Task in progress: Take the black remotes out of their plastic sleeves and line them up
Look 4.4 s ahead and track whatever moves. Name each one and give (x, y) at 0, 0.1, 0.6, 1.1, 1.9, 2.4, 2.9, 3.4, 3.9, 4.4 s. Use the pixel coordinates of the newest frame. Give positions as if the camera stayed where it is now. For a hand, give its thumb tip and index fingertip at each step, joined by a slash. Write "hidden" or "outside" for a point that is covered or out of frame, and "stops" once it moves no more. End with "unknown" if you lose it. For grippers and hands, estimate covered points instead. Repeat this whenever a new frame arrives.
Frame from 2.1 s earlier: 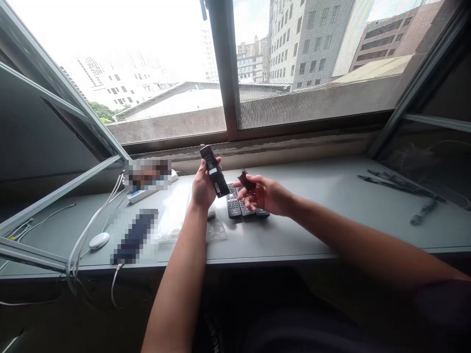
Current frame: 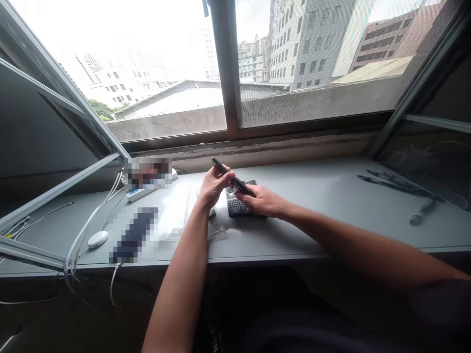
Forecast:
black remote control: (233, 177) (232, 177) (233, 174) (233, 173) (229, 171) (229, 171) (231, 173) (247, 180) (252, 182) (251, 183)
left hand: (234, 173)/(228, 170) (235, 173)/(231, 171) (237, 175)/(240, 169) (238, 176)/(241, 171) (234, 172)/(237, 166) (234, 172)/(236, 166) (236, 172)/(240, 169) (237, 169)/(244, 179) (197, 179)/(199, 180) (180, 196)/(176, 197)
right hand: (234, 195)/(243, 199) (234, 193)/(246, 200) (236, 189)/(243, 202) (236, 190)/(249, 199) (238, 184)/(246, 195) (239, 183)/(249, 198) (238, 187)/(245, 198) (243, 186)/(242, 183) (253, 169)/(239, 181) (254, 168)/(240, 182)

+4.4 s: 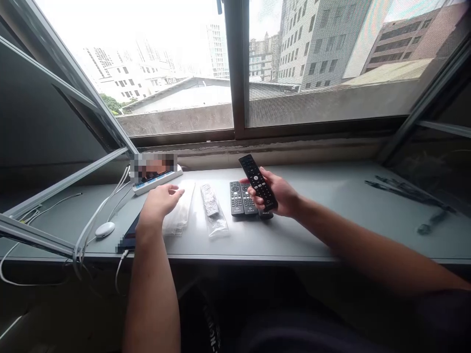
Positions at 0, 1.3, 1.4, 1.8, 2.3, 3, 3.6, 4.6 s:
black remote control: (258, 182) (221, 193) (221, 194) (225, 198) (226, 201) (224, 201) (224, 206) (224, 206)
black remote control: (210, 201) (210, 201) (210, 201) hidden hidden hidden (207, 205) (240, 191)
clear plastic sleeve: (213, 210) (213, 210) (213, 210) (213, 210) (213, 210) (213, 210) (210, 213) (247, 196)
left hand: (185, 192)/(181, 193) (221, 174)/(219, 170) (220, 175)/(220, 171) (222, 180)/(221, 177) (224, 186)/(224, 181) (222, 183)/(223, 184) (212, 190)/(199, 174) (223, 163)/(230, 163)
right hand: (259, 168)/(245, 181) (246, 187)/(240, 191) (246, 186)/(240, 190) (245, 186)/(242, 189) (240, 219)/(234, 200) (239, 225)/(233, 199) (237, 218)/(233, 199) (242, 195)/(242, 197)

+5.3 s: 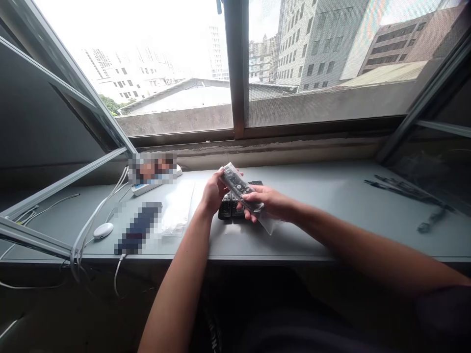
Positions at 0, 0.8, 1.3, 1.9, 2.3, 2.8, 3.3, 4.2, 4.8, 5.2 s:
black remote control: (242, 190) (245, 195) (249, 198) (250, 198) (253, 203) (257, 211) (266, 189) (257, 211) (259, 205) (260, 202)
clear plastic sleeve: (247, 197) (242, 193) (238, 187) (234, 182) (229, 181) (227, 185) (224, 173) (223, 181) (183, 178) (179, 203)
left hand: (224, 168)/(237, 170) (226, 167)/(235, 174) (230, 168)/(236, 175) (231, 169)/(237, 177) (233, 170)/(239, 175) (229, 167)/(234, 176) (203, 166)/(207, 165) (218, 170)/(223, 169) (186, 180)/(178, 168) (184, 190)/(178, 183)
right hand: (241, 198)/(240, 196) (241, 195)/(240, 200) (240, 195)/(240, 201) (241, 192)/(241, 200) (242, 193)/(243, 201) (243, 194)/(243, 205) (252, 174)/(250, 175) (242, 212)/(233, 210) (243, 200)/(235, 200) (243, 196)/(237, 198)

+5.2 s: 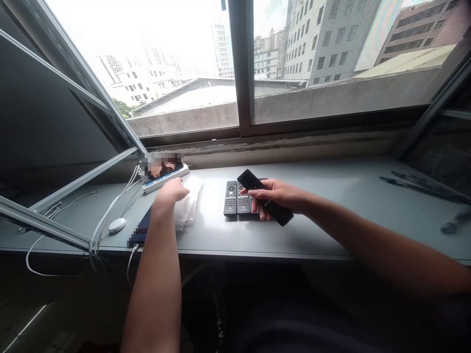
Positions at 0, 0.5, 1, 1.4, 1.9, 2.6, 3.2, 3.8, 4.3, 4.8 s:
black remote control: (265, 197) (263, 186) (261, 177) (261, 179) (256, 182) (256, 179) (256, 183) (260, 188) (220, 174) (211, 189)
left hand: (191, 187)/(185, 181) (252, 161)/(253, 161) (218, 159)/(230, 168) (217, 161)/(228, 170) (218, 159)/(229, 170) (218, 160)/(229, 170) (217, 160)/(230, 170) (241, 168)/(246, 179) (211, 163)/(214, 165) (212, 174)/(209, 169)
right hand: (248, 193)/(243, 195) (256, 176)/(249, 184) (261, 173)/(251, 177) (258, 171)/(255, 176) (255, 177)/(250, 178) (253, 186)/(249, 179) (251, 191)/(248, 181) (250, 180)/(249, 188) (252, 180)/(245, 182) (257, 174)/(250, 176)

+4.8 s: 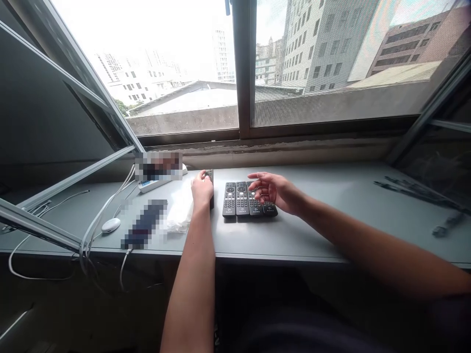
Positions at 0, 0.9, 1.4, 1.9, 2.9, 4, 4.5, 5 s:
black remote control: (210, 189) (219, 200) stops
clear plastic sleeve: (180, 209) (180, 209) (180, 209) (180, 209) (180, 209) (224, 169) (237, 180) (227, 169)
left hand: (210, 175)/(207, 170) (224, 192)/(224, 174) (214, 178)/(209, 175) (213, 181)/(208, 184) (213, 182)/(204, 184) (215, 165)/(213, 154) (238, 168)/(246, 170) (226, 166)/(228, 163)
right hand: (257, 175)/(250, 177) (254, 179)/(250, 178) (253, 180)/(250, 178) (254, 179)/(251, 181) (254, 178)/(250, 182) (248, 192)/(250, 188) (254, 185)/(252, 186) (256, 182)/(249, 173)

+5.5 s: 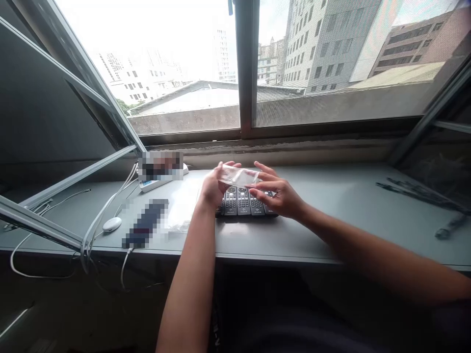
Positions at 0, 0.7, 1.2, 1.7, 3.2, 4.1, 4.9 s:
clear plastic sleeve: (238, 176) (229, 176) (229, 169) (224, 168) (220, 169) stops
black remote control: (270, 209) (270, 209) (270, 209) (271, 198) (270, 174) (268, 175) (264, 174)
left hand: (223, 164)/(232, 163) (192, 167)/(208, 161) (212, 166)/(220, 160) (207, 163)/(211, 161) (204, 166)/(208, 165) stops
right hand: (251, 194)/(245, 193) (250, 196)/(242, 190) (260, 178)/(254, 173) (265, 194)/(265, 174) (270, 171)/(260, 169) (269, 173)/(257, 171) (267, 168)/(260, 171)

